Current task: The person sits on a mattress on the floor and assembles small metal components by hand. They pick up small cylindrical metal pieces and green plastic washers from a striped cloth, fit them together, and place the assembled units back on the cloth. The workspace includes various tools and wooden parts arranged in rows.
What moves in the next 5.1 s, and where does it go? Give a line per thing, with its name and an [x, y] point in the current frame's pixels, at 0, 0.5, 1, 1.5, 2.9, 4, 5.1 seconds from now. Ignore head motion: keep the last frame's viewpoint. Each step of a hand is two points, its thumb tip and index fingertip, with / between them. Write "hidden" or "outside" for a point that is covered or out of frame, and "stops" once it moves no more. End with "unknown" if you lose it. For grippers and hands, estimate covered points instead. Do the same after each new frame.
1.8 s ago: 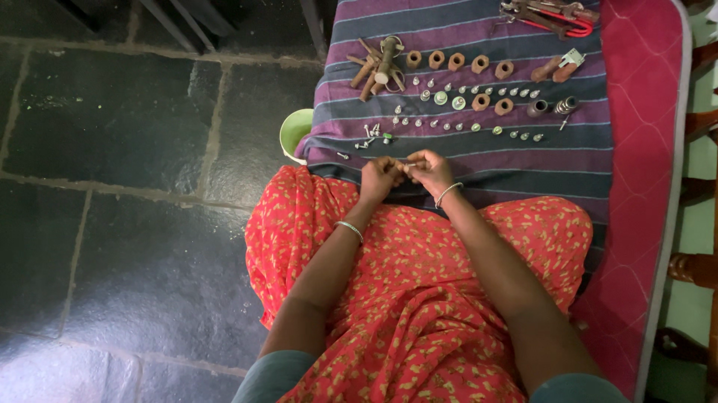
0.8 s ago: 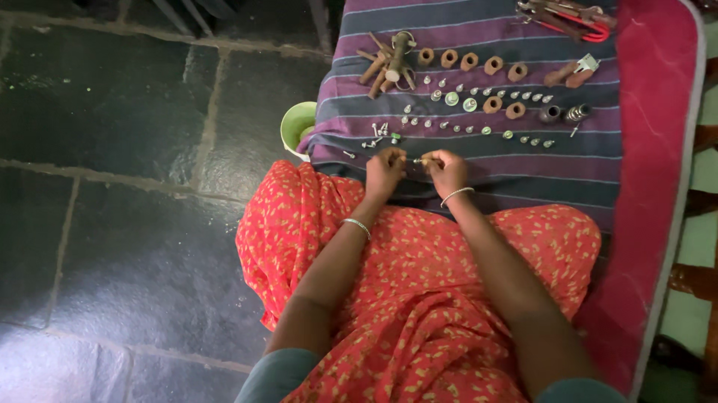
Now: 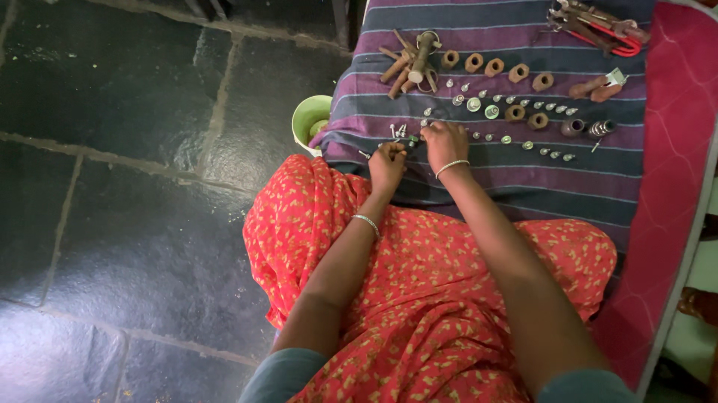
bolt with green washer: [413, 141] [413, 145] [412, 149] [411, 159] [433, 155] hidden [443, 98]
left hand: [403, 151]/[401, 148] [411, 156]/[412, 130] [414, 159]/[406, 143] [418, 160]/[412, 149] [423, 156]/[426, 155] [427, 156]/[429, 156] [391, 150]/[393, 137]
right hand: [426, 135]/[424, 134] [441, 167]/[443, 158] [438, 170]/[440, 163] [434, 172]/[437, 163] [436, 164]/[433, 154] [446, 91]/[447, 92] [438, 192]/[443, 186]

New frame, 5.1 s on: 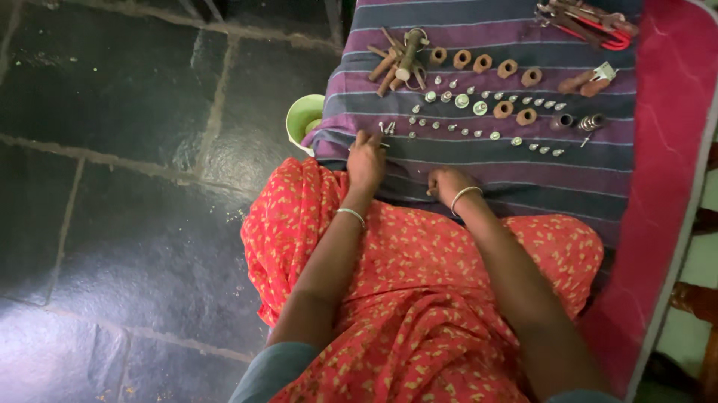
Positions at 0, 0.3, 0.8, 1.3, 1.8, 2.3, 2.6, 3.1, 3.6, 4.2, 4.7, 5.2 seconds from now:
small silver bolt with nut: [384, 144] [387, 155] [405, 167] [422, 179] [425, 179] [424, 178] [423, 178] [424, 177] [425, 177] [430, 178] stops
left hand: [382, 152]/[383, 139] [382, 152]/[385, 147] [423, 182]/[427, 175] [423, 182]/[422, 179] [425, 183]/[425, 179] [423, 180]/[424, 176] stops
right hand: [429, 193]/[434, 187] [427, 192]/[434, 190] [426, 173]/[424, 179] [428, 179]/[428, 172] [429, 179]/[430, 166] [427, 178]/[427, 168] [427, 176]/[427, 173] [427, 176]/[426, 171] stops

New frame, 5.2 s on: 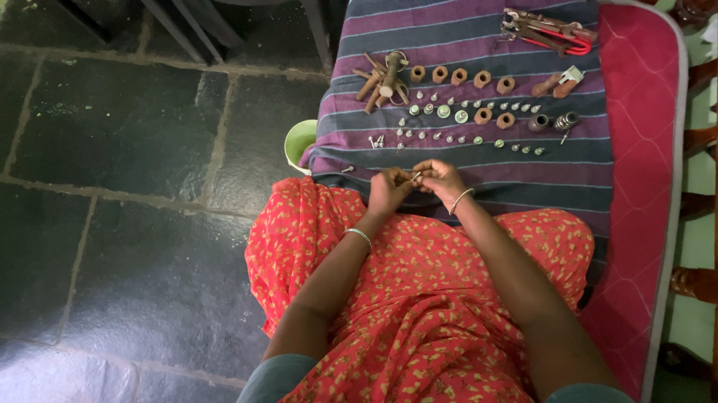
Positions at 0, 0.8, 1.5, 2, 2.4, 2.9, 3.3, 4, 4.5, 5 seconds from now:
small silver bolt with nut: [416, 176] [414, 176] [414, 176] [414, 177] [414, 176] [412, 178] [410, 179] [411, 174] [420, 155] [414, 149]
left hand: [412, 182]/[409, 178] [410, 182]/[413, 174] [407, 179]/[411, 174] [409, 180]/[409, 176] [410, 181]/[410, 177] [410, 180]/[410, 177] [409, 179]/[409, 176] [404, 177]/[404, 172] [415, 201]/[409, 200] [415, 199]/[408, 199]
right hand: [419, 178]/[416, 170] [419, 177]/[417, 167] [419, 179]/[417, 169] [417, 178]/[414, 175] [416, 174]/[417, 184] [414, 176]/[416, 181] [413, 178]/[416, 181] [418, 176]/[415, 172] [423, 154]/[421, 150] [418, 150]/[416, 144]

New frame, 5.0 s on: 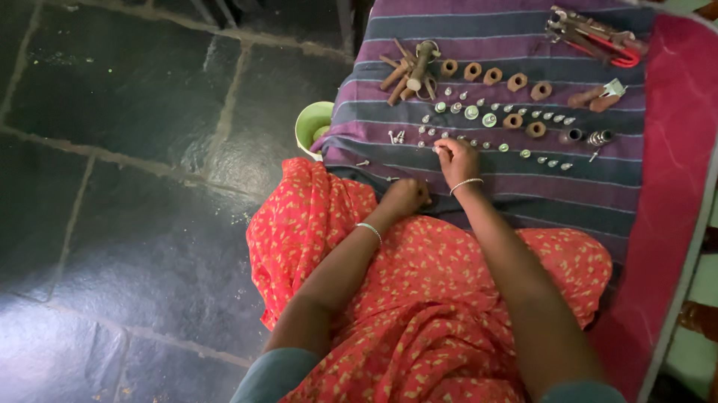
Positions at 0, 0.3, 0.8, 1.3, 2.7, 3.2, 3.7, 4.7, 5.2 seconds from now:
small silver bolt with nut: [393, 178] [393, 178] [409, 180] [425, 183] stops
left hand: [430, 200]/[421, 198] [432, 197]/[423, 194] [392, 172]/[394, 169] [427, 190]/[426, 183] [423, 182]/[426, 179] stops
right hand: [439, 149]/[438, 144] [448, 149]/[447, 140] [442, 168]/[444, 163] [429, 181]/[430, 184] [433, 176]/[432, 173] [433, 182]/[433, 169] stops

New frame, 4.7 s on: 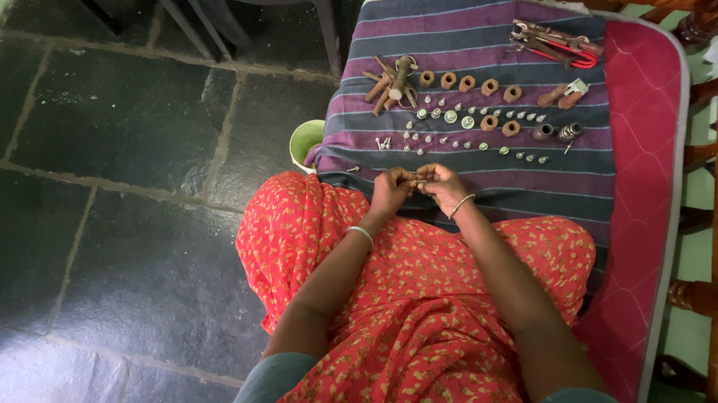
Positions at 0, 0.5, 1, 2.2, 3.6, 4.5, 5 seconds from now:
small silver bolt with nut: [417, 181] [413, 180] [413, 181] [414, 180] [434, 152] stops
left hand: [413, 181]/[415, 179] [412, 181]/[414, 178] [413, 181]/[414, 178] [411, 181]/[413, 177] [415, 178]/[415, 175] [381, 159]/[388, 147] [382, 159]/[385, 154]
right hand: [422, 184]/[421, 172] [421, 182]/[419, 173] [423, 179]/[421, 173] [422, 179]/[421, 176] [440, 151]/[436, 147] [439, 152]/[434, 143] [433, 162]/[428, 155]

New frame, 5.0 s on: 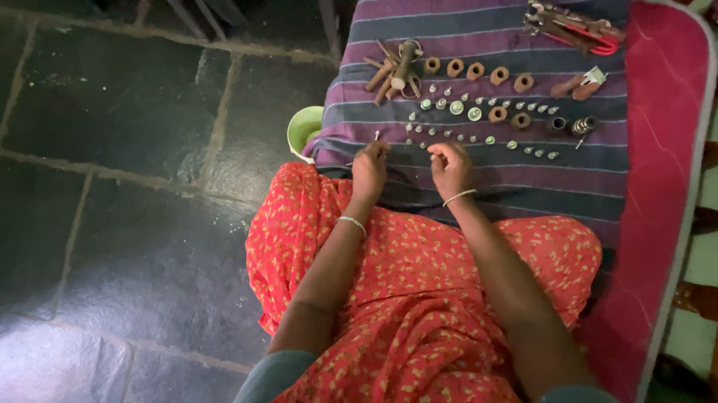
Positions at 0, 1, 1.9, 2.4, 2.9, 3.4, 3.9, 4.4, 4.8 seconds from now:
small silver bolt: hidden hidden hidden [391, 157] [411, 172] stops
left hand: [383, 153]/[386, 149] [387, 167]/[385, 156] [374, 163]/[383, 155] [388, 157]/[383, 152] [408, 176]/[406, 169] [408, 178]/[410, 170] [407, 175]/[407, 173] [406, 176]/[404, 176] [406, 176]/[402, 177]
right hand: [436, 157]/[431, 150] [456, 155]/[454, 151] [451, 152]/[451, 149] [445, 153]/[444, 148] [421, 169]/[417, 171] [420, 172]/[419, 171] [419, 178]/[418, 167] stops

